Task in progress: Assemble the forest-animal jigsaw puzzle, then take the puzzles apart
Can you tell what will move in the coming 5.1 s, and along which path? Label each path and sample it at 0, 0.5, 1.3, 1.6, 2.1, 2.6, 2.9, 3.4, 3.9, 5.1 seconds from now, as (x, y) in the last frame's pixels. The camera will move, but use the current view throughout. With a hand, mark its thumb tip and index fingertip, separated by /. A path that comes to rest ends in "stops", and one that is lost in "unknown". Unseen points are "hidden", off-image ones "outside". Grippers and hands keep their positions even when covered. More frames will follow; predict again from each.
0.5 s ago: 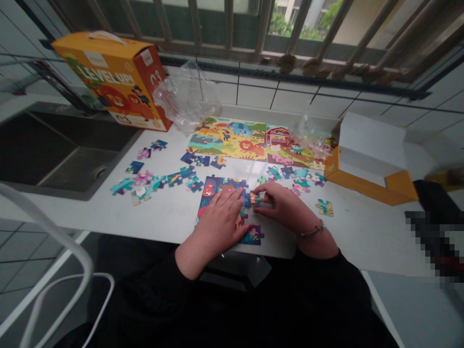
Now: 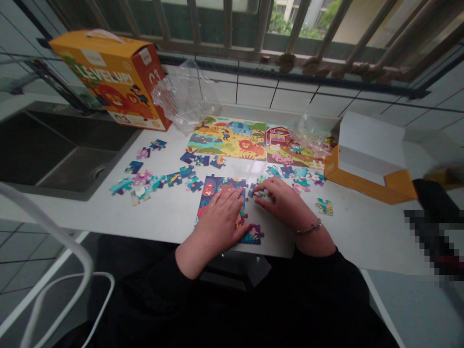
purple, blue and green puzzle piece: hidden hidden hidden hidden (277, 190) (278, 195) (274, 195) (272, 215) (271, 233) (293, 217)
left hand: (251, 225)/(245, 202) (251, 229)/(244, 203) (249, 229)/(245, 201) (249, 228)/(245, 200) (249, 226)/(246, 201) (245, 223)/(244, 203) (243, 221)/(243, 206) (242, 223)/(244, 218) (247, 246)/(257, 240) (246, 246)/(251, 239)
right hand: (258, 199)/(255, 193) (255, 193)/(246, 192) (279, 182)/(270, 179) (284, 184)/(278, 179) (272, 193)/(271, 194) (290, 192)/(284, 186) (272, 199)/(276, 193) (277, 223)/(273, 215) (276, 241)/(271, 236) (318, 198)/(317, 197)

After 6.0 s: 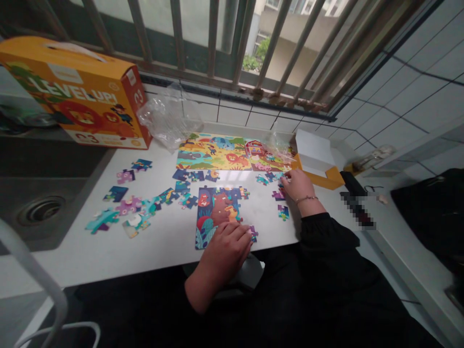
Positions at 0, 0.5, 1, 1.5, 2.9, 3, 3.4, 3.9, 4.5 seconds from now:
teal puzzle piece: (262, 180) (262, 180) (262, 179) (267, 207) (247, 215) stops
teal and magenta puzzle piece: hidden hidden hidden hidden (298, 182) (298, 182) (298, 182) (299, 184) (300, 193)
right hand: (282, 178)/(285, 177) (273, 177)/(277, 182) (261, 184)/(260, 178) (264, 200)/(266, 202) (246, 215)/(246, 213) (250, 211)/(249, 210) (294, 184)/(294, 184) (292, 185)/(295, 183) (289, 187)/(291, 184)

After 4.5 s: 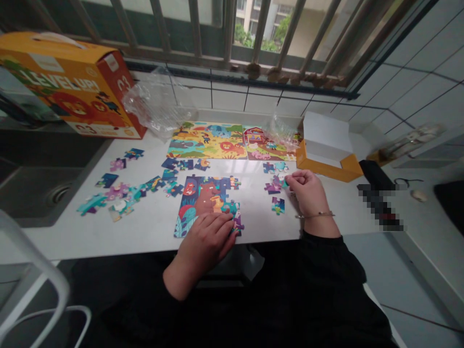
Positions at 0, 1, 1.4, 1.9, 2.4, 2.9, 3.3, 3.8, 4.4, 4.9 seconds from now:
light blue and white puzzle piece: (281, 166) (281, 166) (282, 167) (287, 166) (240, 209) (241, 207) stops
teal and magenta puzzle piece: (288, 183) (289, 193) stops
left hand: (234, 232)/(235, 225) (234, 232)/(236, 226) (233, 233)/(236, 226) (233, 233)/(237, 226) (233, 233)/(236, 226) (236, 233)/(238, 220) (241, 234)/(241, 212) stops
right hand: (284, 177)/(289, 175) (293, 181)/(293, 181) (284, 171)/(279, 165) (284, 171)/(287, 167) (243, 203)/(247, 201) (245, 204)/(246, 202) (245, 204)/(245, 202) (249, 216)/(245, 203) (246, 217)/(240, 210) (247, 217)/(241, 211)

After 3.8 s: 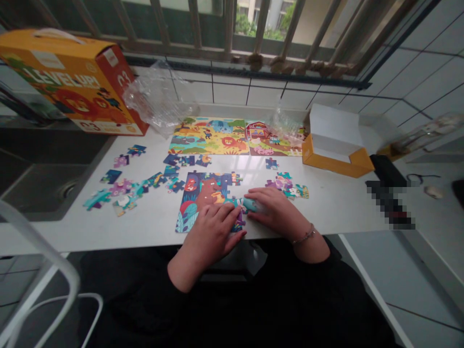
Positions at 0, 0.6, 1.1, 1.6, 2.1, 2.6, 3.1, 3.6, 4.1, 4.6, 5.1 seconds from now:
teal and magenta puzzle piece: (291, 191) (291, 191) (291, 191) (289, 191) (293, 193) (253, 210) (246, 221) (247, 222) stops
left hand: (242, 230)/(241, 209) (242, 230)/(241, 209) (242, 231)/(241, 209) (243, 232)/(242, 209) (242, 231)/(241, 209) (241, 230)/(240, 211) (244, 235)/(240, 215) (241, 236)/(246, 224) stops
right hand: (251, 212)/(247, 199) (247, 213)/(242, 206) (248, 213)/(243, 207) (283, 191)/(279, 187) (289, 196)/(288, 187) (257, 218)/(254, 209) (252, 231)/(248, 227) (255, 225)/(253, 224) (304, 190)/(300, 195) (307, 193)/(305, 195) (284, 210)/(280, 203)

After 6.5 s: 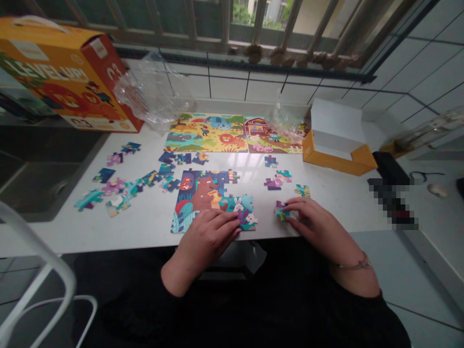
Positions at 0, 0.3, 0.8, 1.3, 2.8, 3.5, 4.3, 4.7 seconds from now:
purple, blue and green puzzle piece: (283, 211) (325, 202) (321, 201) stops
white, teal and tan puzzle piece: (117, 204) (117, 204) (117, 204) (118, 206) (256, 220) (255, 220) (264, 218) (264, 218)
yellow and green corner puzzle piece: (302, 190) (302, 190) (302, 190) (302, 190) (302, 190) (302, 190) (299, 198) (286, 213)
left hand: (236, 231)/(242, 225) (237, 232)/(240, 225) (202, 220)/(205, 208) (113, 218)/(108, 202) (254, 241)/(253, 227) (253, 240)/(254, 225) (253, 243)/(260, 223) (254, 244)/(261, 224)
right hand: (290, 218)/(285, 211) (322, 207)/(326, 202) (320, 211)/(327, 199) (320, 205)/(333, 192) (261, 215)/(258, 211) (257, 212)/(257, 211) (298, 203)/(296, 195) (286, 222)/(284, 218)

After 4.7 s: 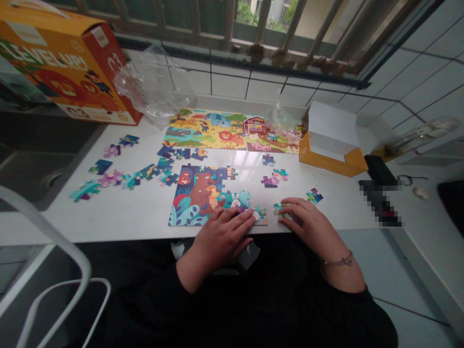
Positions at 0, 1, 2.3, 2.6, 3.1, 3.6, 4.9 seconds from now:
purple, blue and green puzzle piece: (314, 196) (314, 196) (312, 197) (313, 196) (274, 201) (272, 201) (270, 200)
yellow and green corner puzzle piece: (281, 210) (277, 222) (272, 217) stops
left hand: (250, 238)/(257, 220) (258, 241)/(260, 223) (258, 238)/(264, 219) (258, 237)/(264, 219) stops
right hand: (281, 219)/(279, 215) (278, 229)/(274, 217) (309, 203)/(316, 197) (313, 199)/(317, 196) (281, 209)/(271, 206) (275, 209)/(268, 208) (272, 211)/(269, 207)

